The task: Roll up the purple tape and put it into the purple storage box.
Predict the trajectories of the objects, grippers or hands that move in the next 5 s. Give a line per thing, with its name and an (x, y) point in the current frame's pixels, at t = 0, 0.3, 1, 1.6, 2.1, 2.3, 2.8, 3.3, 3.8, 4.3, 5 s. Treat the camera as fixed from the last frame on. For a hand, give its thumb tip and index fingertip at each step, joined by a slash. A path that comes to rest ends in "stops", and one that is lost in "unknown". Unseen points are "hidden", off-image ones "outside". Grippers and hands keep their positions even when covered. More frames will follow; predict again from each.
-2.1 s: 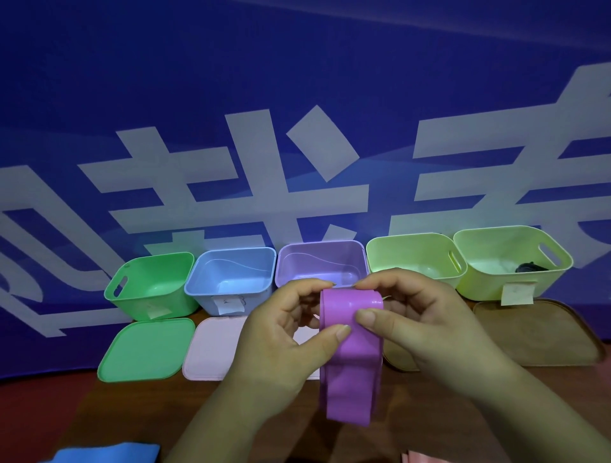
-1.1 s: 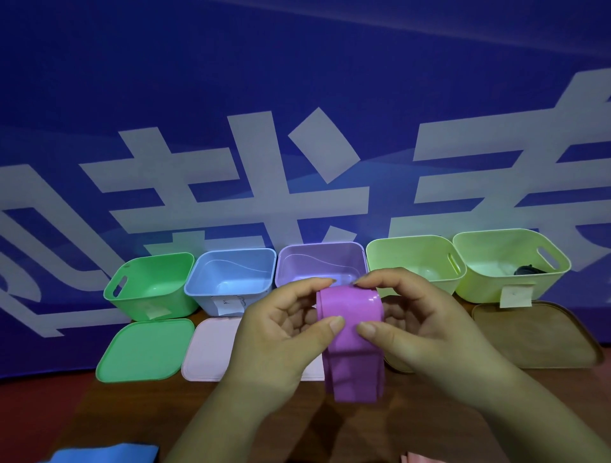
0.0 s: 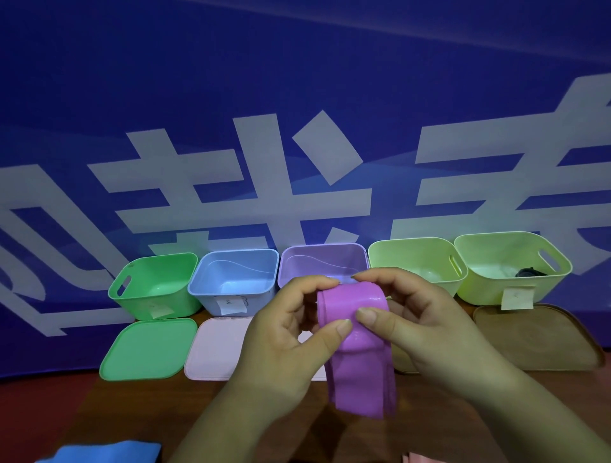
purple tape: (358, 346) (355, 348) (362, 344) (360, 343) (364, 345) (367, 345) (364, 340) (359, 337) (368, 335) (362, 336) (360, 346)
left hand: (349, 325)/(341, 286) (347, 322)/(338, 285) (355, 332)/(348, 285) (347, 321)/(342, 291) (360, 335)/(348, 286) (362, 340)/(351, 286) (358, 330)/(346, 289) (346, 314)/(342, 288) (354, 330)/(353, 293) (348, 325)/(349, 299) (354, 343)/(351, 307)
right hand: (360, 316)/(355, 280) (358, 334)/(351, 281) (360, 319)/(360, 289) (362, 345)/(356, 291) (366, 327)/(361, 293) (373, 324)/(364, 292) (368, 322)/(362, 285) (362, 339)/(358, 295) (374, 311)/(362, 290) (378, 319)/(362, 294) (372, 330)/(360, 322)

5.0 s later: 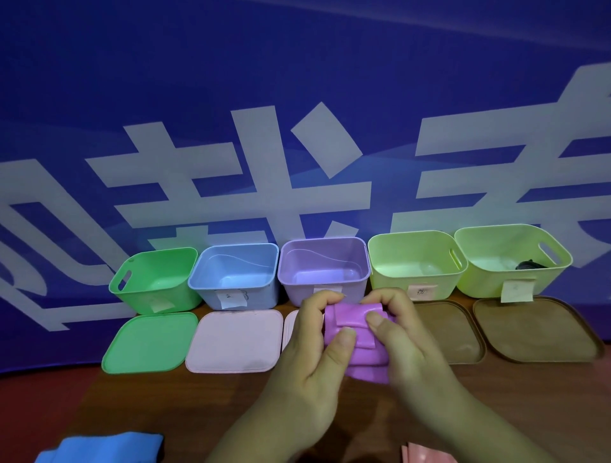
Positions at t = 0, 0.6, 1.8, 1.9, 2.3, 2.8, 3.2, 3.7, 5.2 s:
purple tape: (358, 337) (351, 324) (351, 250) (351, 249) (345, 271) (353, 279) stops
left hand: (352, 333)/(350, 298) (348, 317)/(341, 294) (341, 246)/(347, 239) (341, 243)/(346, 238) (346, 265)/(349, 265) (361, 274)/(362, 273) (362, 273)/(363, 274) (364, 275)/(359, 271) (353, 270)/(355, 267)
right hand: (370, 321)/(359, 313) (367, 308)/(355, 298) (360, 252)/(359, 242) (359, 250)/(359, 242) (364, 278)/(376, 268) (360, 288)/(372, 265) (363, 292)/(372, 264) stops

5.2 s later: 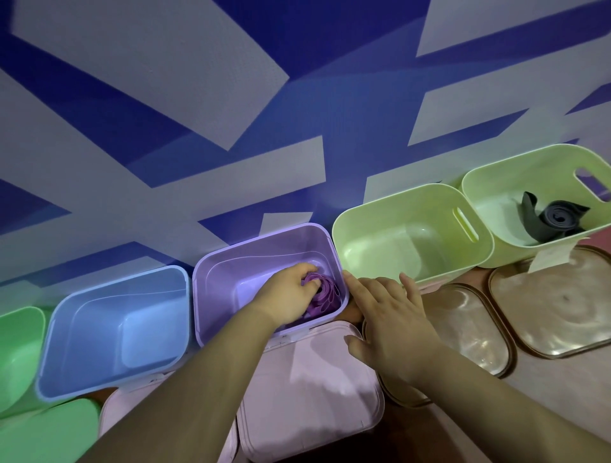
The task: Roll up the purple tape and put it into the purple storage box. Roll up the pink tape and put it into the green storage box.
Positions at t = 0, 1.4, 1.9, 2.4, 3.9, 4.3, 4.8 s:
left hand: (317, 279)/(318, 266) outside outside outside outside outside outside
right hand: (349, 340)/(348, 275) outside outside outside outside outside outside

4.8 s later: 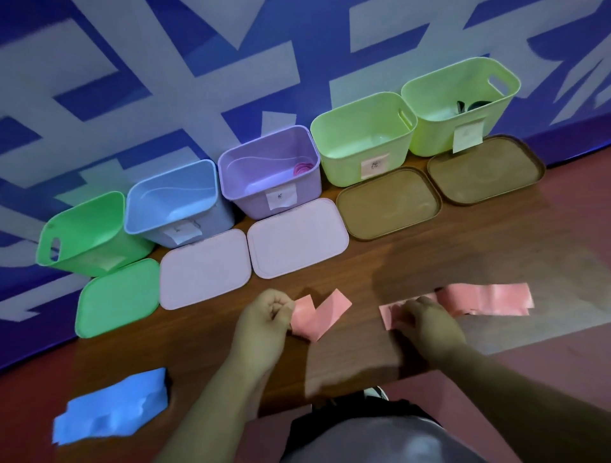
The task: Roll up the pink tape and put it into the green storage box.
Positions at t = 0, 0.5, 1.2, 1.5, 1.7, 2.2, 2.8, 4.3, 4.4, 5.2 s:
pink tape strip: (319, 318) (335, 314) (302, 289) (251, 280) (204, 278) (172, 285) (142, 293) (119, 297) (127, 294) (239, 272)
pink tape strip: (458, 299) (475, 298) (383, 298) (299, 322) (207, 323) (167, 305) (119, 311) hidden hidden hidden
left hand: (287, 308)/(293, 313) (316, 305)/(322, 311) (274, 264)/(275, 270) (232, 256)/(233, 263) (205, 252)/(205, 260) (167, 263)/(160, 265) (136, 251)/(135, 260) (109, 275)/(108, 282) (123, 271)/(113, 281) (229, 261)/(231, 261)
right hand: (397, 326)/(400, 321) (417, 309)/(413, 309) (370, 271)/(367, 274) (297, 279)/(295, 291) (252, 278)/(252, 288) (173, 258)/(156, 256) (137, 265)/(122, 269) (132, 270)/(114, 256) (137, 270)/(117, 258) (256, 253)/(251, 248)

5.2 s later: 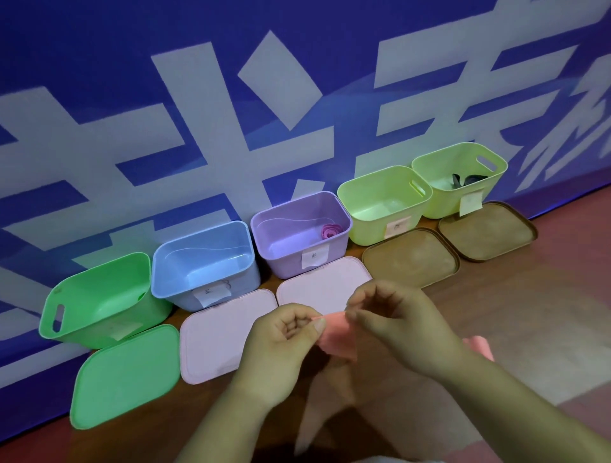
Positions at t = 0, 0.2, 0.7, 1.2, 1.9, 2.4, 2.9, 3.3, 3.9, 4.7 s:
pink tape strip: (338, 335) (355, 345) (388, 346) (424, 337) (455, 334) (470, 320) (413, 322) (362, 365) (286, 370) (162, 363)
pink tape strip: (479, 347) (479, 347) (452, 351) (472, 357) (499, 351) (517, 303) (440, 305) (395, 378) hidden hidden
left hand: (319, 324)/(324, 324) (341, 332)/(348, 333) (379, 345)/(388, 345) (417, 336)/(427, 335) (443, 328)/(454, 329) (450, 302)/(460, 300) (402, 311)/(406, 294) (339, 331)/(333, 315) (273, 329)/(260, 317) (146, 312)/(134, 303)
right hand: (352, 315)/(352, 310) (414, 323)/(415, 320) (460, 348)/(456, 343) (500, 351)/(501, 341) (516, 328)/(513, 328) (466, 281)/(470, 270) (420, 295)/(425, 282) (366, 322)/(362, 307) (285, 345)/(285, 322) (164, 284)/(155, 275)

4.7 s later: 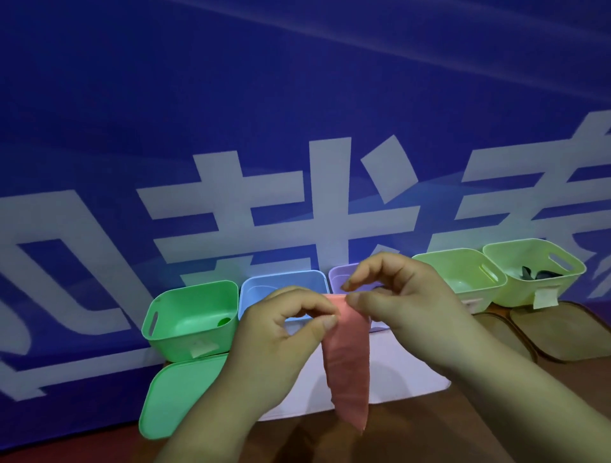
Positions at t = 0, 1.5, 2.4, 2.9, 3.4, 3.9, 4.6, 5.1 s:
pink tape strip: (347, 358) (309, 386) (318, 392) (320, 397) (332, 381) (331, 386) (337, 391) (323, 373)
left hand: (332, 318)/(337, 306) (301, 348)/(300, 342) (313, 362)/(310, 343) (317, 360)/(318, 340) (334, 367)/(328, 337) (329, 359)/(327, 325) (326, 355)/(325, 334) (314, 353)/(321, 336)
right hand: (351, 299)/(351, 290) (314, 362)/(313, 345) (326, 354)/(321, 349) (326, 374)/(325, 343) (331, 374)/(335, 345) (340, 356)/(336, 339) (337, 346)/(334, 342) (333, 339)/(327, 334)

